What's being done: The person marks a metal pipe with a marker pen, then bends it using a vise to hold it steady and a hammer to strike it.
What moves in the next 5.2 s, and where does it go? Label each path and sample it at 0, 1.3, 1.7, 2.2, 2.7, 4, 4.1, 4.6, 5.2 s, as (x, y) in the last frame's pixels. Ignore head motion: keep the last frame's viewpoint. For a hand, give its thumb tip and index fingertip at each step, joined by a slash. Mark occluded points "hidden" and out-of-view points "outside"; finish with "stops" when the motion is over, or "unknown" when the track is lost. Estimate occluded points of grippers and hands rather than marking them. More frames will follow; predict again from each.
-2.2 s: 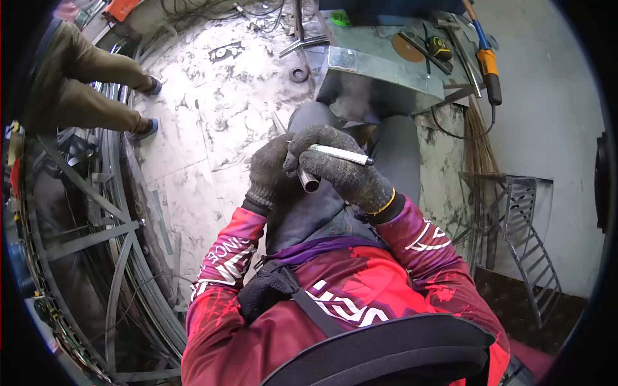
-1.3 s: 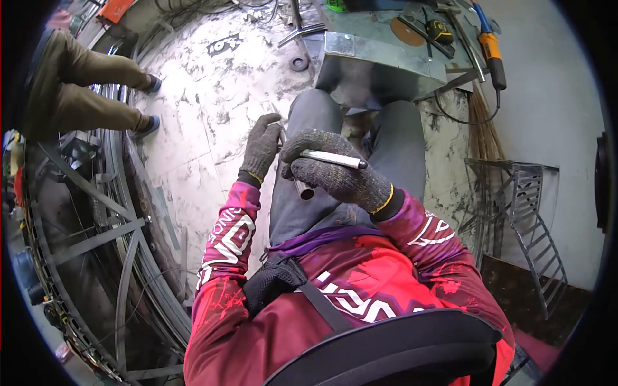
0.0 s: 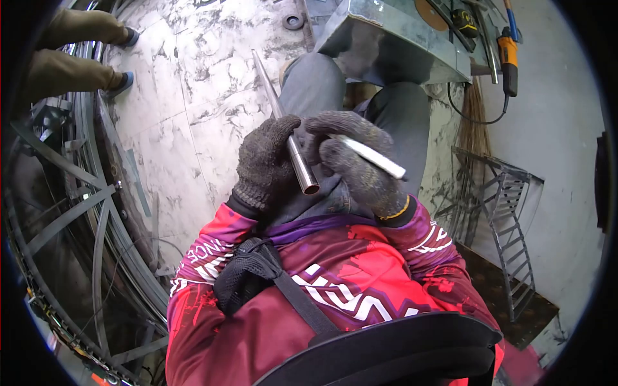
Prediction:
shiny steel pipe: (277, 112) (277, 110) (277, 109) (273, 97) (237, 53) (265, 79) (269, 80) (281, 80) (387, 76)
white marker pen: (367, 154) (383, 197) (385, 198) (374, 170) (426, 133) (405, 153) (414, 155) (425, 152) (499, 112)
left hand: (304, 147)/(296, 123) (304, 150)/(295, 121) (306, 151)/(297, 121) (294, 128)/(288, 100) (245, 22)/(241, 12) (280, 47)/(276, 61) (289, 49)/(282, 63) (303, 65)/(292, 66) (278, 106)/(273, 95)
right hand: (324, 151)/(312, 128) (337, 195)/(338, 182) (333, 210)/(327, 175) (321, 164)/(314, 147) (335, 100)/(343, 51) (340, 129)/(362, 88) (350, 130)/(373, 89) (355, 120)/(382, 85) (477, 75)/(473, 66)

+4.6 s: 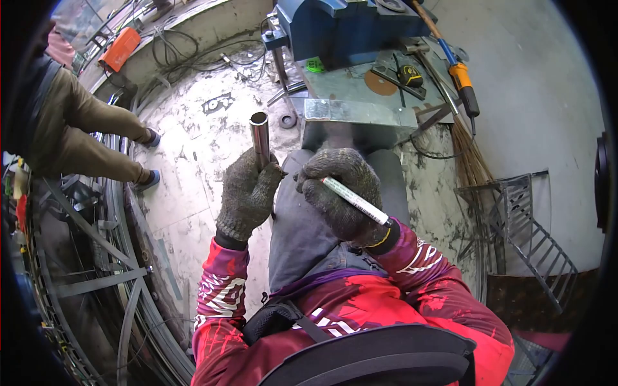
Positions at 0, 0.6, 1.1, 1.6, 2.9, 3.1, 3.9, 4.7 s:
shiny steel pipe: (267, 176) (344, 154) (331, 190) (351, 193) (334, 198) (317, 189) (293, 180) (293, 177)
white marker pen: (348, 195) (431, 142) (461, 194) (460, 196) (400, 241) (376, 241) (333, 231) (359, 247)
left hand: (276, 165)/(273, 166) (278, 195)/(274, 187) (197, 209)/(195, 201) (202, 211)/(200, 203) (331, 183)/(331, 176) (338, 180)/(332, 171) (313, 184)/(305, 180) (312, 180)/(304, 180)
right hand: (302, 189)/(307, 167) (400, 124)/(399, 119) (450, 170)/(449, 176) (451, 181)/(451, 171) (351, 229)/(376, 219) (326, 226)/(354, 218) (293, 218)/(307, 209) (321, 242)/(330, 225)

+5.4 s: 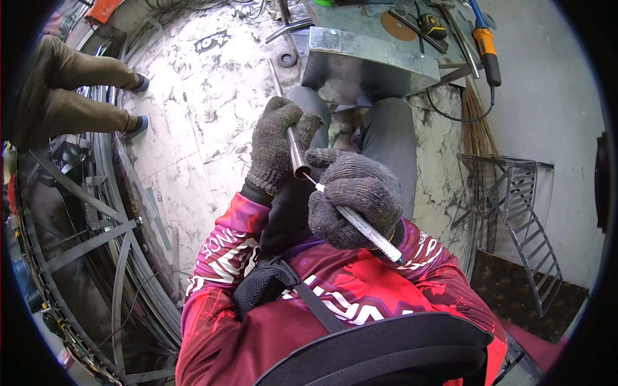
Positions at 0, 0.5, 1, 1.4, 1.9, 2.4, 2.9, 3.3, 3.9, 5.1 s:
white marker pen: (357, 221) (355, 221) (354, 220) (354, 221) (355, 220) (355, 221) (355, 221) (356, 224) (388, 164) (367, 206)
right hand: (306, 204)/(322, 194) (302, 207)/(317, 196) (303, 206)/(318, 197) (301, 206)/(316, 196) (302, 209)/(316, 196) (302, 207)/(316, 197) (302, 208)/(319, 198) (306, 210)/(321, 204) (325, 167)/(331, 142) (306, 188)/(313, 171)

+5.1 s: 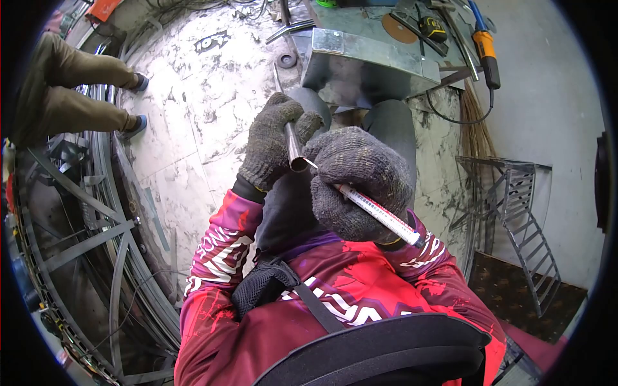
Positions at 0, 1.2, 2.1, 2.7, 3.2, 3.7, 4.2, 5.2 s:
white marker pen: (372, 207) (365, 210) (383, 174) (378, 186) (377, 188) (381, 179) stops
left hand: (317, 124)/(300, 122) (318, 123)/(300, 123) (318, 131)/(303, 129) (317, 130)/(302, 129) (308, 135)/(302, 129) stops

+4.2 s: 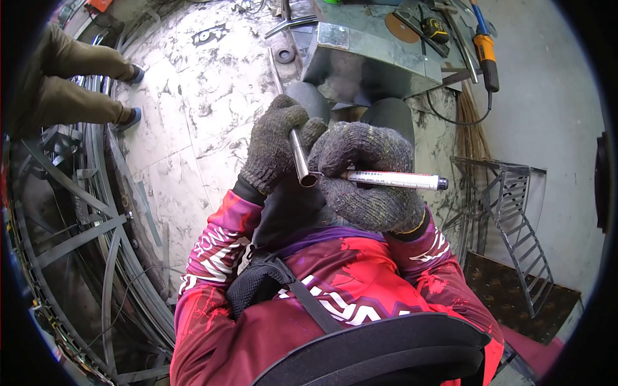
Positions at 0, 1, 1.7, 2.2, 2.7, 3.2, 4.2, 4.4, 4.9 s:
shiny steel pipe: (289, 118) (289, 118) (289, 118) (289, 118) (289, 117) (290, 117) (303, 115) (330, 121) (368, 122)
white marker pen: (384, 179) (385, 178) (384, 179) (384, 180) (394, 174) (389, 175) (474, 150) (470, 171) (449, 156)
left hand: (307, 131)/(302, 125) (308, 132)/(300, 127) (310, 134)/(299, 128) (312, 136)/(299, 129) (313, 130)/(302, 125) (311, 130)/(301, 127) (335, 146)/(325, 150) (366, 161)/(370, 153) (393, 170)/(415, 142)
right hand: (321, 182)/(326, 171) (321, 181)/(326, 170) (321, 183)/(325, 169) (320, 182)/(327, 170) (331, 181)/(335, 164) (325, 177)/(330, 165) (450, 127)/(451, 113) (456, 200)/(445, 139) (425, 146)/(428, 130)

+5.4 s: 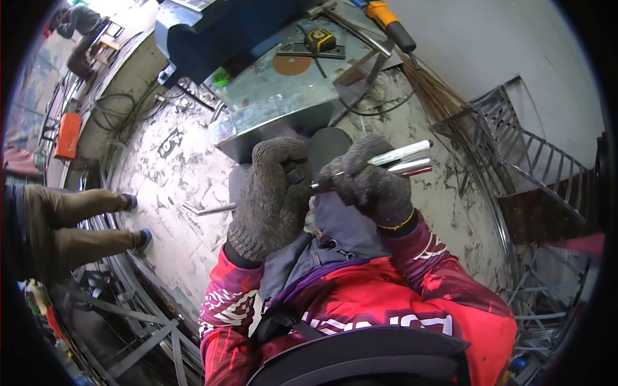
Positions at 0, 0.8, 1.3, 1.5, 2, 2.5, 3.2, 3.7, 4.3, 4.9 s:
shiny steel pipe: (307, 189) (308, 191) (309, 191) (303, 193) (298, 193) (293, 192) (307, 180) (304, 176) (298, 180) (310, 179)
white marker pen: (388, 157) (374, 159) (367, 158) (366, 161) (355, 165) (339, 171) (328, 163) (327, 164) (291, 75) (291, 75)
left hand: (304, 180)/(295, 151) (337, 196)/(345, 157) (323, 178)/(299, 133) (335, 183)/(307, 135) (337, 180)/(310, 139) (332, 183)/(308, 145) (321, 162)/(316, 151) (320, 165)/(319, 160) (285, 75)/(280, 71) (199, 202)/(208, 220)
right hand: (366, 168)/(354, 173) (339, 176)/(332, 171) (335, 184)/(328, 176) (336, 179)/(322, 159) (341, 176)/(312, 174) (343, 167)/(310, 155) (327, 153)/(308, 132) (333, 158)/(313, 139) (355, 147)/(338, 136) (424, 139)/(416, 128)

